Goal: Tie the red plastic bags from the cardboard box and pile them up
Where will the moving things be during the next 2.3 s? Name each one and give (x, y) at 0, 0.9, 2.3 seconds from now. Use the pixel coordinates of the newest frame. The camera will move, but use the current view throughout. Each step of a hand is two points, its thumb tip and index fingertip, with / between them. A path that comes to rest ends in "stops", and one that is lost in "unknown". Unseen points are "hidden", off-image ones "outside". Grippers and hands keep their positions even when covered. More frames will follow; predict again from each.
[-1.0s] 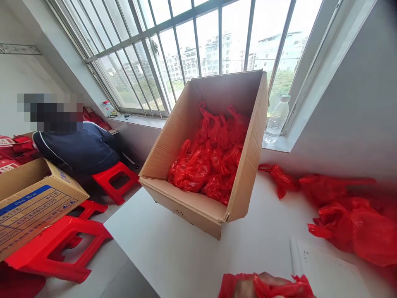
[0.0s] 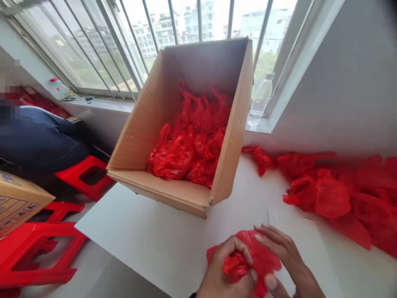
red plastic bag: (247, 258) (259, 267) (238, 266)
left hand: (262, 276)/(248, 266) (230, 273)/(238, 247) (239, 285)/(232, 239)
right hand: (263, 275)/(254, 239) (280, 251)/(277, 257) (253, 282)/(240, 257)

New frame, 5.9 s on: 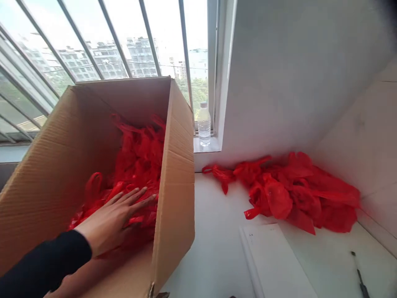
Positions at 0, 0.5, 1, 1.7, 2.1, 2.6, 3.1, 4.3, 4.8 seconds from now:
small red plastic bag with candies: (223, 176) (227, 175) (231, 207) outside outside outside outside outside outside

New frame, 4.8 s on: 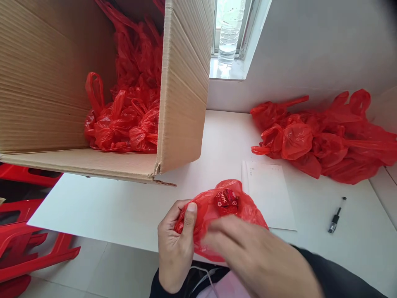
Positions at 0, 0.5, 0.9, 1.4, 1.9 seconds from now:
left hand: (195, 207)/(199, 208) (193, 202)/(198, 199) (193, 200)/(198, 199) (189, 203)/(194, 196) (194, 205)/(199, 198)

